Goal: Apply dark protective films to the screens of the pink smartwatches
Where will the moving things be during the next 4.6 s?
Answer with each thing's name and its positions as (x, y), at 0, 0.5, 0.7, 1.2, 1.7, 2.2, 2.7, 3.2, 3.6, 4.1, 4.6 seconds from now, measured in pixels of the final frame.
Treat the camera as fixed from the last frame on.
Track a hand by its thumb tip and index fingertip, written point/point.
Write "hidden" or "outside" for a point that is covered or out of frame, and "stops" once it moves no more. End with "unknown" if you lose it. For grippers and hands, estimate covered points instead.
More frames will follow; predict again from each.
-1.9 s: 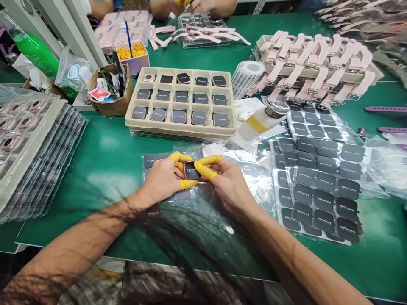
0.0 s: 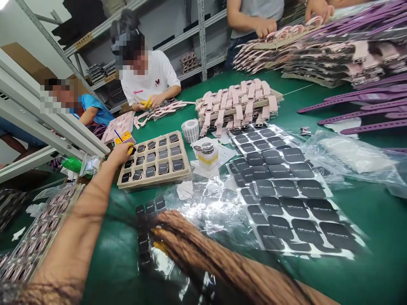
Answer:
pink smartwatch body: (130, 150) (141, 152) stops
pink smartwatch body: hidden (155, 211) (163, 214) (166, 207) (171, 209) (170, 211) (173, 210) stops
small white wiping cloth: (184, 190) (184, 190) (184, 190) (183, 193) (164, 207) (157, 211) (171, 200) (170, 197) (172, 199) (173, 197) (169, 196)
left hand: (133, 150)/(135, 147) (163, 222)/(161, 207) (161, 221)/(167, 212) (168, 223)/(162, 200) (171, 222)/(168, 202) (171, 225)/(169, 205) stops

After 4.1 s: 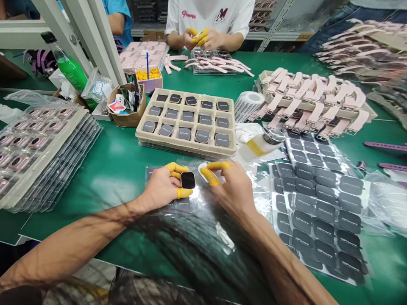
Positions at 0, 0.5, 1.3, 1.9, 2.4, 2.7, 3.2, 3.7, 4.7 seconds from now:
pink smartwatch body: (188, 180) (189, 180) (198, 181) (182, 172) (187, 177) (189, 182) stops
dark protective film: (157, 225) (157, 225) (157, 225) (152, 212) (177, 193) (194, 181) stops
left hand: (192, 196)/(187, 175) (193, 198)/(189, 175) (194, 200)/(189, 176) (193, 189)/(182, 167) (193, 196)/(188, 170) (196, 198)/(191, 171) (197, 201)/(192, 174) stops
right hand: (202, 174)/(203, 174) (199, 174)/(200, 174) (201, 173)/(203, 174) (169, 209)/(163, 206) (183, 220)/(181, 217) (194, 183)/(198, 178) (193, 187)/(197, 178) (192, 184)/(195, 180) (190, 185)/(195, 181)

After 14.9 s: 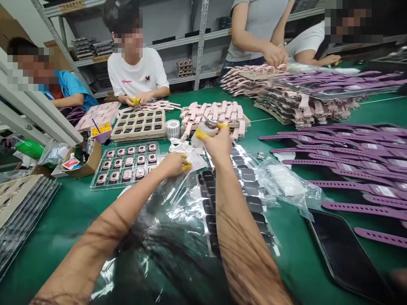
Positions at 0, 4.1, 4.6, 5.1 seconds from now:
pump bottle with yellow label: (205, 133) (182, 151) stops
left hand: (188, 168)/(191, 168) (154, 207)/(152, 203) (152, 204)/(153, 193) (138, 193)/(144, 187)

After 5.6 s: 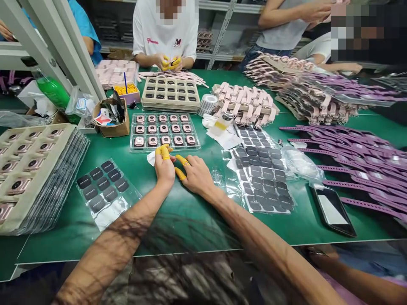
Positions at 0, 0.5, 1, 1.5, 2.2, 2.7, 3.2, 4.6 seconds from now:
left hand: (162, 149)/(167, 149) (163, 149)/(168, 148) (169, 149)/(171, 147) (180, 155)/(180, 149) (185, 156)/(184, 150) (184, 158)/(184, 152) (184, 158)/(185, 153) (187, 159)/(186, 152)
right hand: (175, 170)/(174, 159) (178, 170)/(180, 169) (227, 174)/(225, 189) (196, 168)/(203, 175) (200, 167)/(209, 166) (202, 167)/(207, 168) (205, 170)/(208, 178) unknown

